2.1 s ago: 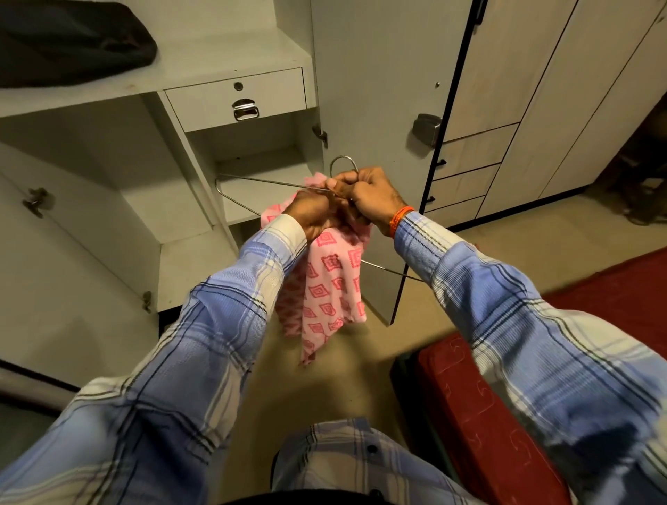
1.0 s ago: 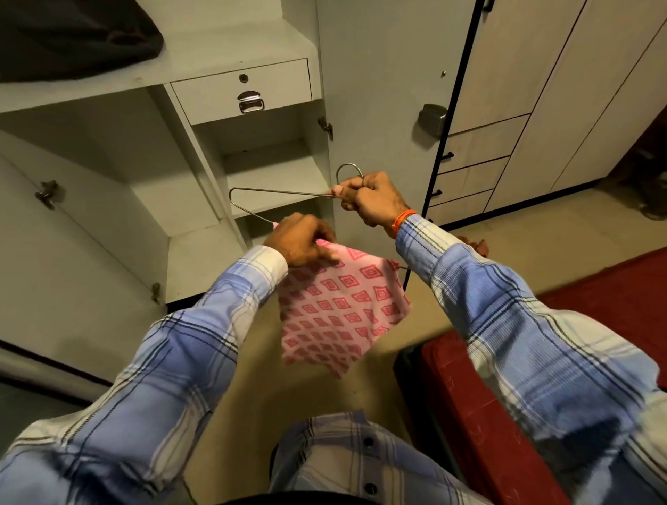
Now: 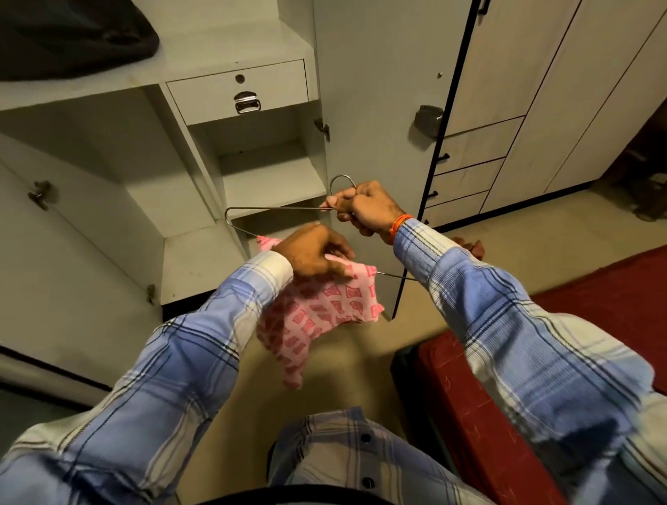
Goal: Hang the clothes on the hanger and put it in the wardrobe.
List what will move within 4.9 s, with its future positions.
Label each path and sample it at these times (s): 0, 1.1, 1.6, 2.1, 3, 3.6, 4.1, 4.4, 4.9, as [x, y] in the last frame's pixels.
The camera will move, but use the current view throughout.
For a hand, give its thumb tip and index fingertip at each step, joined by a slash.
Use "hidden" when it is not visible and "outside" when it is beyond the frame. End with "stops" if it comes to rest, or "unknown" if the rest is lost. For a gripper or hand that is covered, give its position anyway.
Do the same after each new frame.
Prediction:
metal wire hanger: [329, 211] [327, 214] [327, 214] [326, 212] [323, 216] [328, 211] [326, 216] [326, 210] [311, 215]
pink patterned garment: [318, 302] [325, 306] [337, 288] [311, 316] [332, 306] [332, 300] [334, 299] [328, 297] [323, 315]
left hand: [352, 271]/[351, 259] [329, 248]/[314, 252] [294, 231]/[294, 230] [306, 231]/[303, 227] [352, 250]/[339, 257] [290, 237]/[291, 240] [334, 253]/[331, 246] [355, 264]/[357, 259] [375, 270]/[369, 261]
right hand: [330, 197]/[324, 208] [327, 197]/[326, 210] [328, 196]/[327, 209] [328, 197]/[330, 214] [323, 199]/[320, 212] [330, 197]/[328, 210] [325, 201]/[323, 214] [326, 193]/[326, 209] [311, 198]/[311, 209]

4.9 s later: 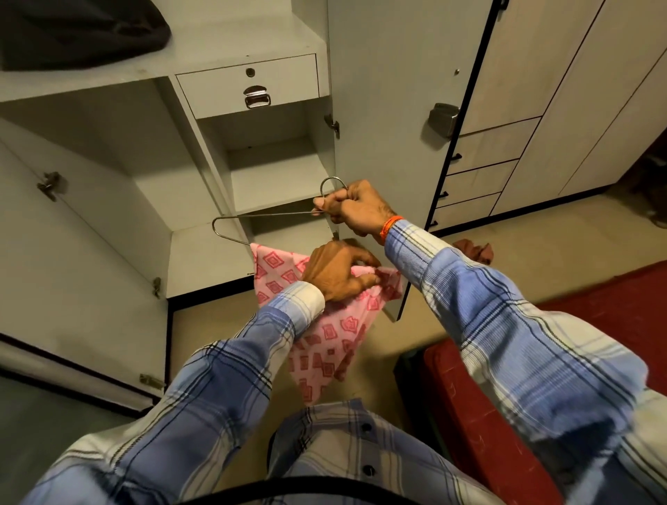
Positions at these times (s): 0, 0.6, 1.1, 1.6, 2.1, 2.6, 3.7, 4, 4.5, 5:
metal wire hanger: [319, 214] [321, 213] [338, 218] [335, 218] [321, 215] [316, 205] [220, 86] [214, 24] outside outside
pink patterned garment: [328, 318] [332, 309] [343, 298] [330, 298] [327, 312] [321, 286] [230, 162] [233, 115] [204, 17] outside
left hand: [383, 273]/[377, 264] [385, 268]/[376, 256] [295, 255]/[293, 252] [305, 250]/[309, 244] [349, 257]/[344, 254] [301, 205]/[294, 187] [221, 114]/[231, 117] [216, 67]/[224, 57] outside outside
right hand: [319, 197]/[319, 208] [320, 196]/[321, 207] [338, 202]/[340, 212] [336, 203]/[338, 216] [322, 198]/[323, 208] [318, 191]/[319, 205] [219, 91]/[219, 92] [216, 20]/[210, 28] outside outside

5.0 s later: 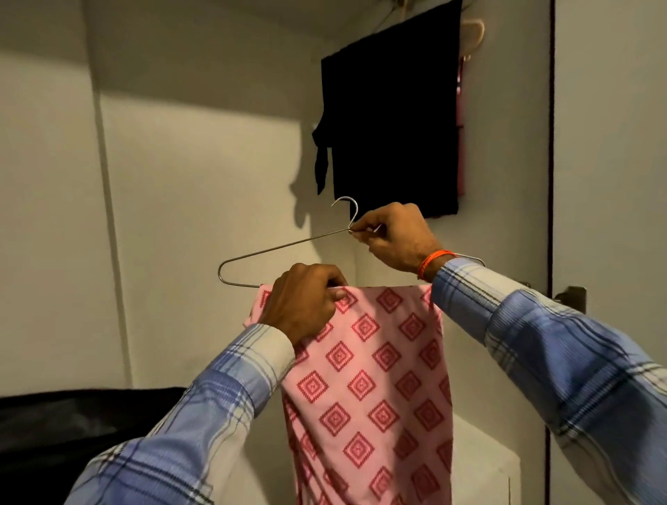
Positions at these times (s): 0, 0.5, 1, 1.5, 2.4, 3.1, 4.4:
metal wire hanger: [348, 231] [357, 132] [362, 67] [368, 6] outside [376, 9] [369, 44]
pink patterned garment: [367, 385] [370, 243] [372, 177] [378, 127] [369, 122] [384, 131] [369, 130]
left hand: [344, 287]/[346, 287] [354, 178]/[354, 177] [355, 112]/[356, 110] [360, 48]/[358, 48] [344, 45]/[347, 39] [365, 64]/[364, 52] [386, 191]/[372, 176]
right hand: [359, 229]/[353, 225] [363, 127]/[361, 131] [370, 64]/[367, 64] outside outside outside [414, 182]/[417, 164]

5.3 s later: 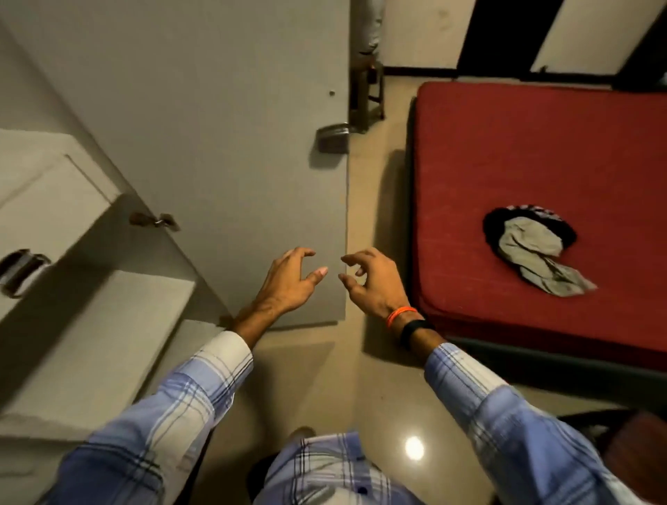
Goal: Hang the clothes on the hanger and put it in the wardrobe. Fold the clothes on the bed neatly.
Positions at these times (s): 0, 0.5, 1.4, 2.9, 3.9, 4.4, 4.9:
beige buttoned garment: [540, 255] [540, 255] [540, 255] [518, 257] [510, 257] [618, 230] outside
black T-shirt with white print: [529, 219] [529, 219] [529, 219] [505, 217] [469, 247] stops
left hand: [326, 269]/[314, 252] [474, 298]/[463, 289] [550, 246]/[535, 245] [518, 227]/[497, 230] [516, 239]/[509, 243] [643, 211]/[625, 213] outside
right hand: [341, 276]/[342, 259] [504, 313]/[510, 305] [585, 265]/[583, 262] [529, 230]/[522, 225] [528, 240]/[527, 238] [648, 211]/[644, 205] outside

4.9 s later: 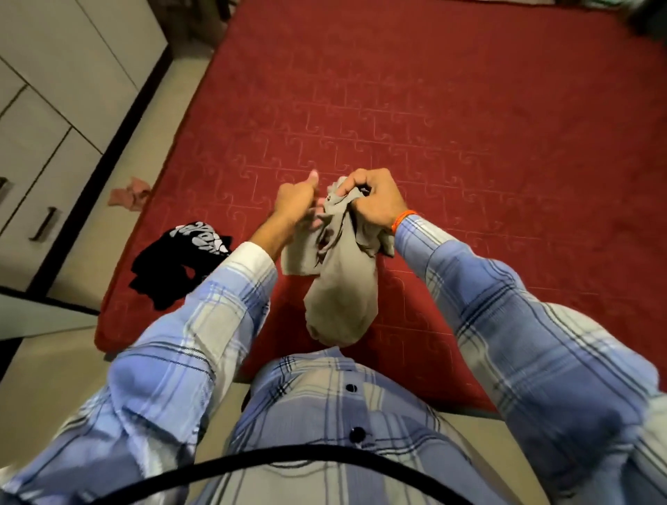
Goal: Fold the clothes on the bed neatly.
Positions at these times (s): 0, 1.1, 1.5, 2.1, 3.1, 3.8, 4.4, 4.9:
beige buttoned garment: [340, 260] [343, 252] [336, 253] [321, 259] [316, 261] [327, 281] [364, 340] [365, 349]
left hand: [320, 176]/[323, 190] [353, 186]/[344, 183] [311, 226]/[307, 225] [268, 210]/[252, 212] [276, 214]/[264, 221] [307, 276]/[298, 256] [351, 343]/[343, 326] [354, 330]/[347, 333]
right hand: [362, 204]/[338, 199] [353, 218]/[359, 210] [371, 200]/[366, 205] [384, 212]/[387, 220] [303, 211]/[316, 201] [336, 269]/[327, 249] [381, 329]/[364, 306] [353, 327]/[357, 310]

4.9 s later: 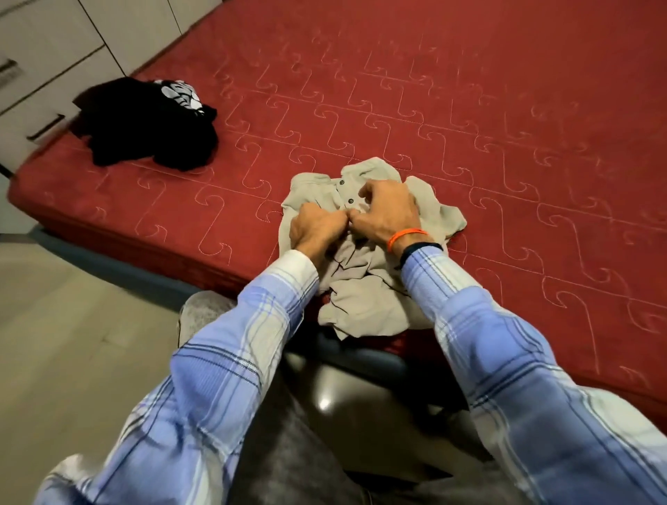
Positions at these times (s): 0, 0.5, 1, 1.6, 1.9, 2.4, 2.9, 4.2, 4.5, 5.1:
left hand: [351, 211]/[340, 223] [348, 213]/[340, 221] [351, 224]/[343, 232] [346, 219]/[340, 233] [345, 220]/[342, 237] [343, 226]/[333, 232] [345, 230]/[339, 235] [344, 213]/[339, 214] [336, 210]/[333, 215] [340, 215]/[333, 218]
right hand: [350, 209]/[360, 193] [364, 220]/[362, 212] [365, 214]/[365, 217] [356, 226]/[354, 219] [354, 226]/[352, 221] [350, 230]/[348, 230] [348, 240]/[351, 243] [345, 210]/[357, 206] [351, 216]/[353, 205] [353, 208]/[358, 206]

